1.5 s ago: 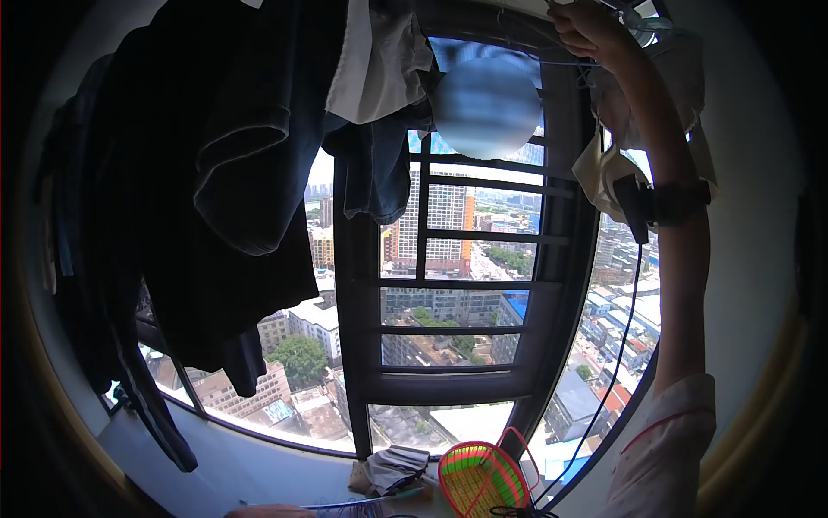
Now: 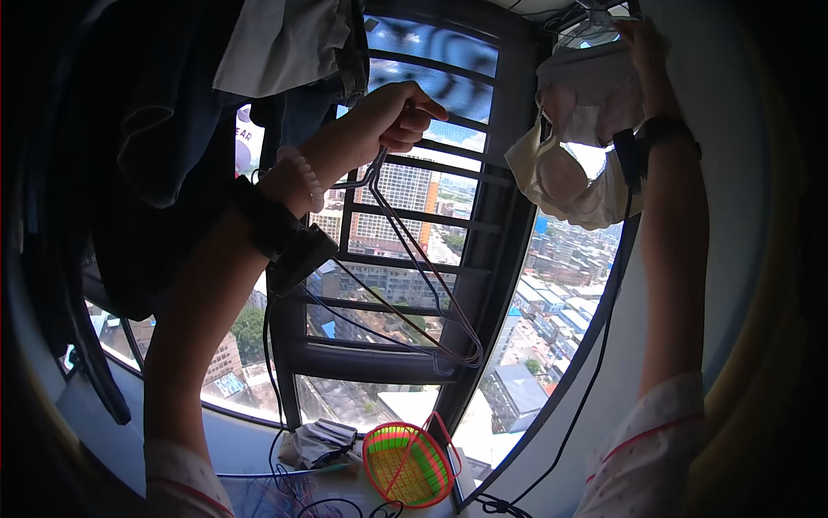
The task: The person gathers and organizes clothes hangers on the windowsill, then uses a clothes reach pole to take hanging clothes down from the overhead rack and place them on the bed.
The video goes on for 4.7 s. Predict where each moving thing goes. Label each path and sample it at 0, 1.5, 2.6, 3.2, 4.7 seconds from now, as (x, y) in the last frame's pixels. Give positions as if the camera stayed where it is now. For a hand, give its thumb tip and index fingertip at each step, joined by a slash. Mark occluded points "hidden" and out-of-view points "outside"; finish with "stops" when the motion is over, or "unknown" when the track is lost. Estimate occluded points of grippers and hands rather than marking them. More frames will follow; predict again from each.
bunch of pastel hangers: (395, 278) (380, 306) outside (220, 478) hidden
left hand: (421, 98)/(442, 115) (350, 116)/(373, 128) (218, 391)/(240, 365) (143, 329)/(171, 315) unknown
right hand: (629, 13)/(621, 12) outside (584, 22)/(577, 19) (589, 35)/(578, 34) (476, 447)/(477, 460)

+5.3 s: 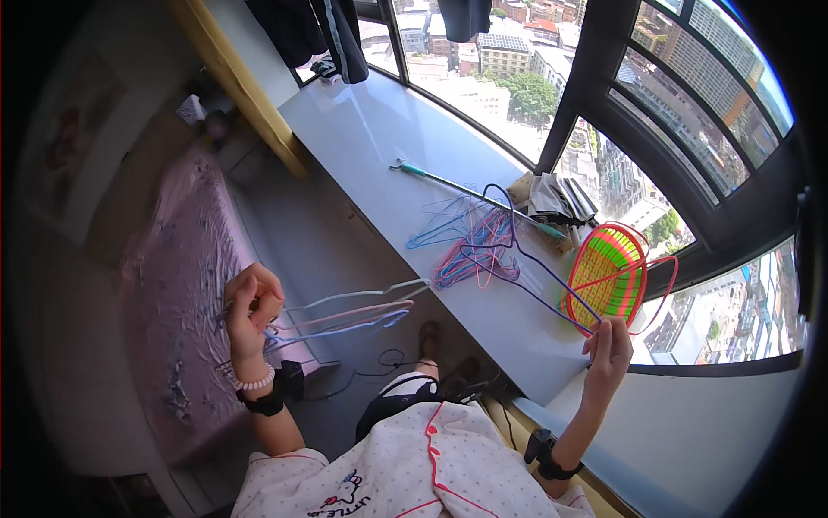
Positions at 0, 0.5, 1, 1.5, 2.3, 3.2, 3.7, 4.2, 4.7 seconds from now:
bunch of pastel hangers: (339, 317) (351, 276) (260, 195) (284, 210) (315, 208) (312, 189) (333, 150) (320, 112) (304, 130)
metal reach pole with teal grips: (479, 197) (479, 197) (479, 197) (472, 196) (436, 144) stops
thin purple hanger: (520, 263) (353, 245) (263, 181) (285, 194) (321, 195) (329, 184) (348, 146) (344, 98) (376, 148)
pair of thin teal and purple hangers: (440, 227) (440, 227) (440, 227) (440, 227) (440, 227) (441, 221) (415, 164) (368, 129) (385, 166)
left hand: (250, 272)/(273, 289) (319, 230)/(349, 226) (220, 165)/(230, 181) (250, 170)/(256, 182) (285, 171)/(292, 179) (301, 157)/(306, 166) (328, 135)/(343, 132) (328, 117)/(363, 101) (312, 114)/(323, 116)
right hand: (607, 319)/(595, 326) (445, 304)/(442, 300) (447, 220)/(443, 219) (497, 202)/(500, 199) (443, 146)/(444, 142) (453, 221)/(455, 224) (407, 168)/(406, 172) (349, 136)/(361, 134) (398, 163)/(399, 175)

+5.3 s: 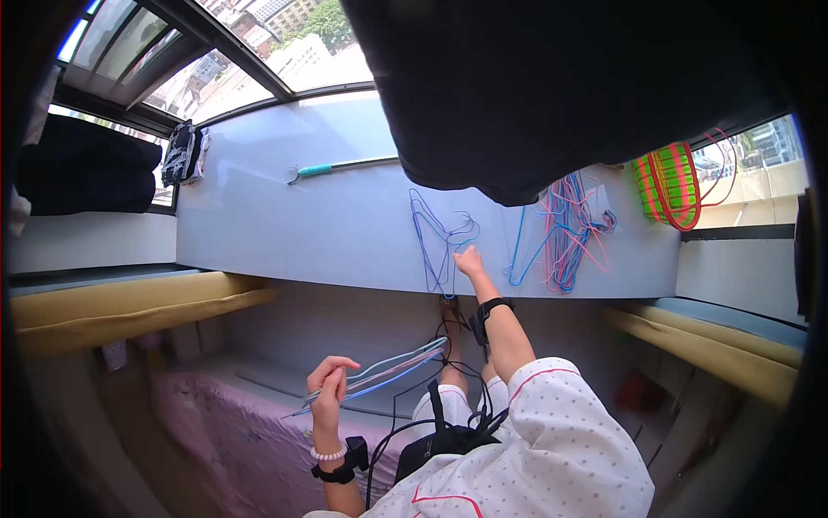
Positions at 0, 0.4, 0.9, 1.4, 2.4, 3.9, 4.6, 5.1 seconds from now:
bunch of pastel hangers: (382, 373) (432, 340) (505, 279) (506, 242) (514, 287) (498, 285) (466, 275) (473, 258)
thick blue hanger: (528, 240) (528, 240) (528, 240) (535, 220) (517, 229) (484, 218) (481, 231) (491, 234)
light blue hanger: (508, 196) (508, 196) (508, 196) (529, 224) (521, 230) (502, 225) (496, 225) (508, 223)
salmon pink hanger: (569, 233) (569, 233) (569, 233) (569, 233) (533, 231) (470, 222) (460, 236) (467, 233)
left hand: (337, 365)/(356, 362) (415, 319)/(431, 325) (495, 278)/(498, 272) (516, 282)/(521, 263) (521, 296)/(529, 289) (505, 291)/(510, 281) (442, 254)/(423, 225) (458, 231)/(448, 202)
right hand: (451, 251)/(468, 248) (515, 232)/(525, 228) (508, 223)/(512, 228) (545, 238)/(547, 243) (534, 239)/(527, 243) (516, 235)/(513, 245) (515, 233)/(516, 245) (526, 238)/(523, 246)

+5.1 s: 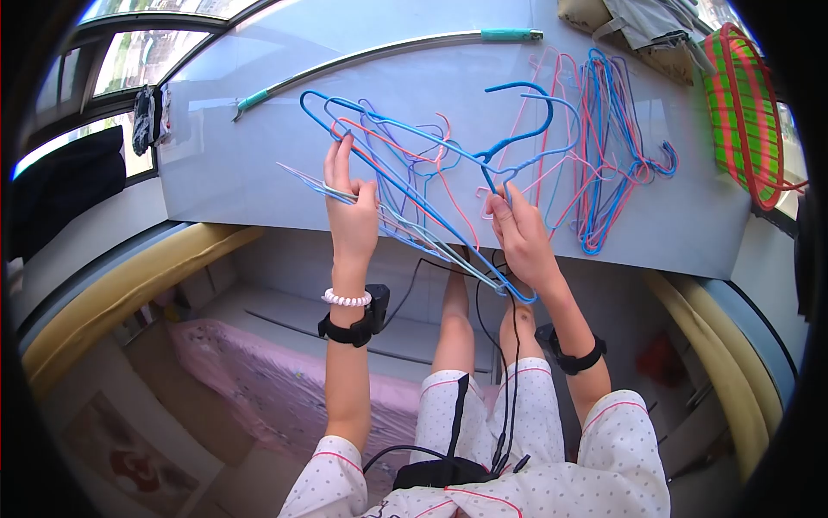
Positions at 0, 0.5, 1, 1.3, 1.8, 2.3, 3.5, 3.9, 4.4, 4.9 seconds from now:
bunch of pastel hangers: (399, 227) (404, 221) (371, 263) (358, 298) (347, 305) (364, 262) (400, 257) (375, 274) (357, 270) (377, 285)
thick blue hanger: (433, 181) (431, 184) (402, 182) (494, 135) (467, 149) (394, 202) (407, 189) (433, 182) (381, 248) (373, 268)
light blue hanger: (446, 171) (464, 165) (408, 195) (491, 154) (443, 167) (402, 224) (412, 268) (381, 309) hidden hidden
salmon pink hanger: (417, 168) (404, 184) (404, 184) (404, 184) (404, 184) (404, 184) (404, 184) (404, 184) (404, 184) (411, 190)
left hand: (369, 181)/(349, 134) (359, 180)/(338, 143) (293, 236)/(310, 217) (263, 280)/(284, 298) (284, 302)/(305, 314) (375, 294)/(345, 214) (413, 245)/(424, 246) (290, 321)/(251, 275) (342, 326)/(344, 276) (293, 332)/(271, 286)
right hand: (498, 194)/(492, 208) (529, 196)/(498, 182) (450, 209)/(458, 222) (529, 159)/(521, 180) (477, 173)/(473, 189) (441, 242)/(446, 240) (428, 245)/(429, 238) (485, 209)/(485, 203) (418, 272)/(420, 265) (446, 192)/(452, 184)

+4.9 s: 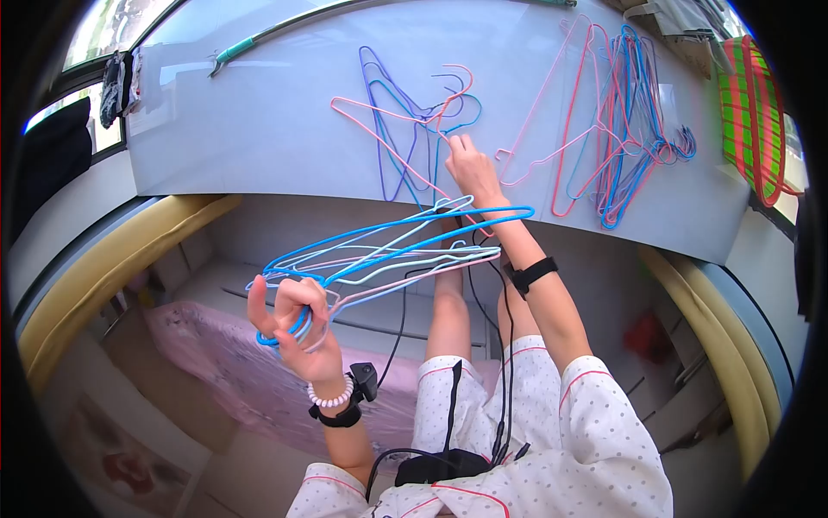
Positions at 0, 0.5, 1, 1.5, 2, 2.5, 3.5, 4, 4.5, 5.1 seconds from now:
bunch of pastel hangers: (388, 263) (435, 248) (524, 238) (625, 227) (657, 199) (661, 137) (633, 127) (633, 116) (628, 117) hidden
thick blue hanger: (382, 240) (431, 235) (508, 224) (609, 209) (653, 189) hidden hidden hidden hidden hidden
salmon pink hanger: (411, 149) (582, 104) (636, 121) (630, 120) (654, 131) hidden hidden hidden hidden hidden
light pink hanger: (554, 119) (558, 109) (608, 121) (617, 125) (640, 136) hidden hidden hidden hidden hidden
coral red hanger: (585, 123) (585, 123) (608, 130) (615, 130) (640, 140) hidden hidden hidden hidden hidden
stack of blue and pink hangers: (633, 129) (633, 129) (633, 129) (633, 129) (633, 129) (633, 129) (627, 127) (625, 117) (628, 121) (623, 201)
left hand: (274, 333)/(241, 269) (311, 295)/(332, 243) (437, 252)/(465, 225) (587, 192)/(588, 192) (675, 148)/(667, 161) (720, 141)/(699, 161) (636, 131)/(599, 119) (621, 158)/(596, 112) (339, 293)/(351, 288) (214, 454)/(212, 446)
right hand: (451, 153)/(458, 144) (576, 133)/(577, 144) (622, 147)/(619, 157) (633, 149)/(638, 159) (664, 161)/(661, 169) (679, 191)/(683, 181) (641, 148)/(658, 159) (638, 139)/(657, 158) (632, 153)/(662, 167) (626, 301)/(612, 298)

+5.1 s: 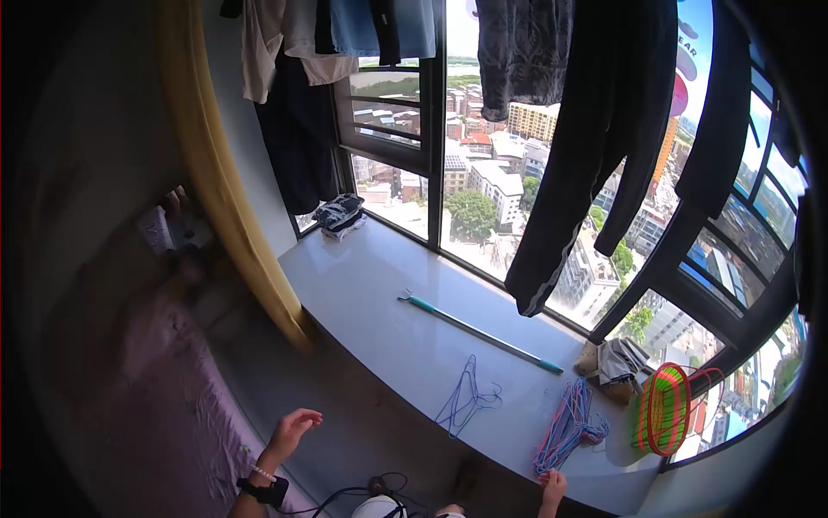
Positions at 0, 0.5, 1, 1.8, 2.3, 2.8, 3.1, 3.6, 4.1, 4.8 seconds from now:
metal reach pole with teal grips: (481, 335) (481, 335) (481, 335) (481, 335) (481, 335) (481, 335) (481, 335) (476, 336) (425, 270) (367, 178)
right hand: (554, 465)/(547, 469) (460, 375)/(458, 365) (488, 453)/(487, 440) unknown

